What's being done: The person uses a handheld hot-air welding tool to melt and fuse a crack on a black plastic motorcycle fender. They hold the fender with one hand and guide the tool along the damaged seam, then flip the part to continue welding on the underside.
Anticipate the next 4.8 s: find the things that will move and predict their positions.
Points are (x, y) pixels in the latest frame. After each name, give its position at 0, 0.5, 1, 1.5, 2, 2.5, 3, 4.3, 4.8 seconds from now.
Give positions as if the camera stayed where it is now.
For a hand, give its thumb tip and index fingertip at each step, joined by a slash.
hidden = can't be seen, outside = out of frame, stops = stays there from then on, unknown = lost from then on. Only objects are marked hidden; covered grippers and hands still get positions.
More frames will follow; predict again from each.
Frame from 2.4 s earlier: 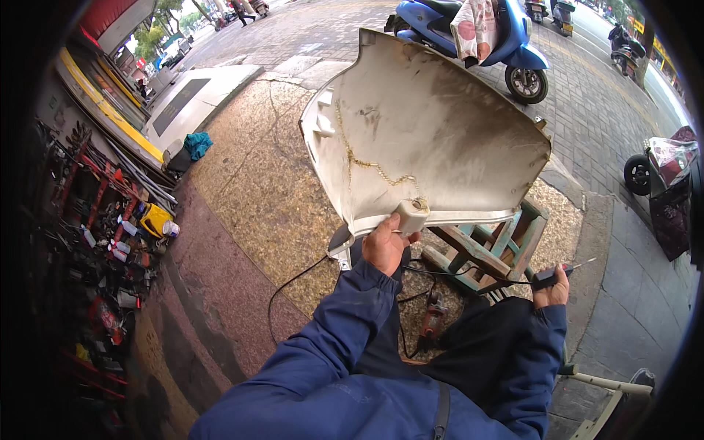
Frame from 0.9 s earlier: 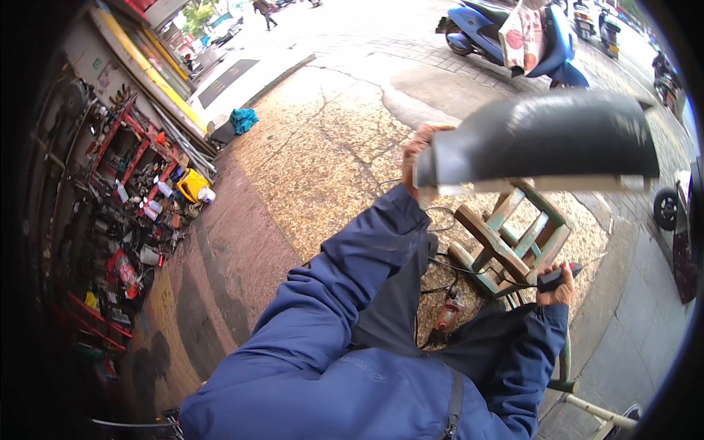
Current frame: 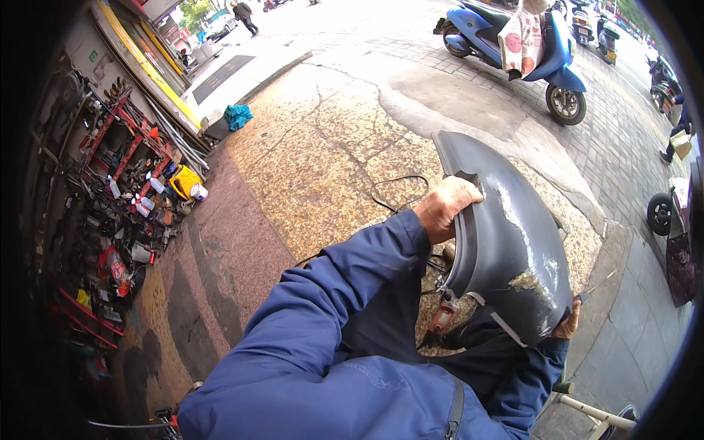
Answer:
black plastic fender with white underside: (509, 236) (501, 235) (491, 232) (489, 237) (491, 240) (493, 238) (494, 238) (515, 220) (554, 190)
black handheld welding tool with red switch: (579, 299) (562, 307) (548, 312) (546, 314) (545, 314) (547, 314) (546, 314) (535, 311) (543, 315)
left hand: (474, 220)/(483, 199) (475, 222)/(483, 201) (464, 215)/(460, 189) (459, 226)/(457, 198) (431, 201)/(445, 185) (453, 220)/(473, 224) (461, 228)/(477, 227) (516, 240)/(518, 241) (538, 261)/(544, 259)
right hand: (577, 303)/(567, 287) (558, 306)/(555, 293) (542, 314)/(541, 302) (535, 314)/(542, 303) (532, 314)/(538, 305) (533, 316)/(538, 307) (531, 314)/(537, 306) (521, 307)/(527, 302) (533, 311)/(534, 306)

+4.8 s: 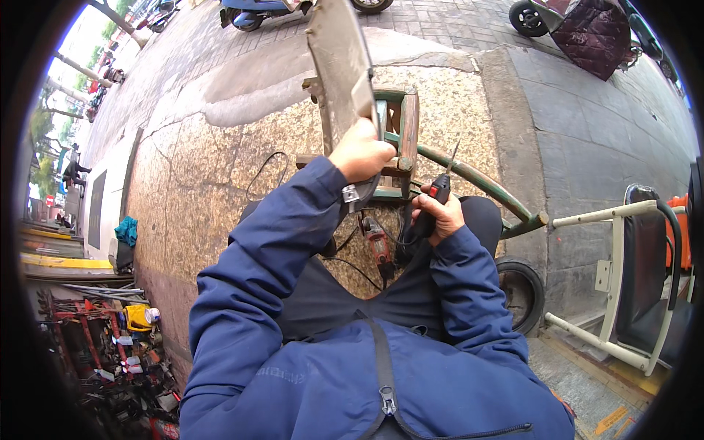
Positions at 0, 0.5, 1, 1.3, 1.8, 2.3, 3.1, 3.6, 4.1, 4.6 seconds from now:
black plastic fender with white underside: (343, 82) (394, 115) (395, 135) (387, 153) (383, 161) (378, 157) (368, 149) (374, 147) stops
black handheld welding tool with red switch: (438, 190) (459, 183) (452, 186) (449, 186) (447, 188) (442, 189) (412, 224) stops
left hand: (381, 152)/(389, 145) (435, 192)/(434, 178) (435, 189)/(435, 180) (309, 169)/(310, 167) (334, 240)/(346, 255) (334, 217)/(341, 205) (330, 216)/(323, 195) (332, 211)/(325, 193) (328, 209)/(323, 193) (326, 198)/(322, 184)
right hand: (420, 196)/(423, 188) (446, 181)/(445, 173) (433, 188)/(437, 181) (429, 191)/(436, 183) (426, 196)/(435, 186) (421, 199)/(430, 191) (401, 235)/(414, 226) (403, 235)/(418, 227) stops

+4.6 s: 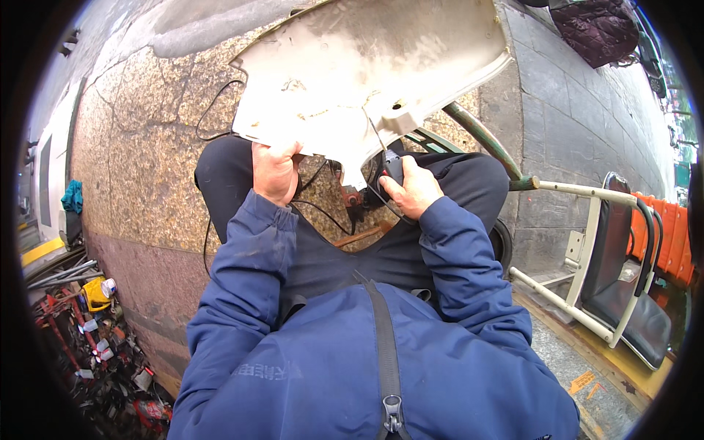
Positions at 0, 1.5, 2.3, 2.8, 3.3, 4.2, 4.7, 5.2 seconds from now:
black plastic fender with white underside: (365, 71) (374, 67) (375, 69) (377, 69) (381, 69) (399, 65) stops
black handheld welding tool with red switch: (393, 167) (391, 161) (393, 158) (396, 157) (397, 157) (429, 169) (426, 167) (413, 166)
left hand: (296, 138)/(292, 120) (294, 132)/(290, 109) (296, 129)/(292, 109) (297, 128)/(294, 105) (298, 128)/(296, 107) (339, 134)/(337, 121) (342, 131)/(339, 119) (317, 135)/(314, 115)
right hand: (382, 179)/(401, 170) (380, 167)/(400, 170) (382, 165)/(402, 166) (386, 165)/(404, 163) (386, 165)/(405, 163) (420, 176)/(433, 172) (416, 174)/(430, 170) (404, 174)/(423, 172)

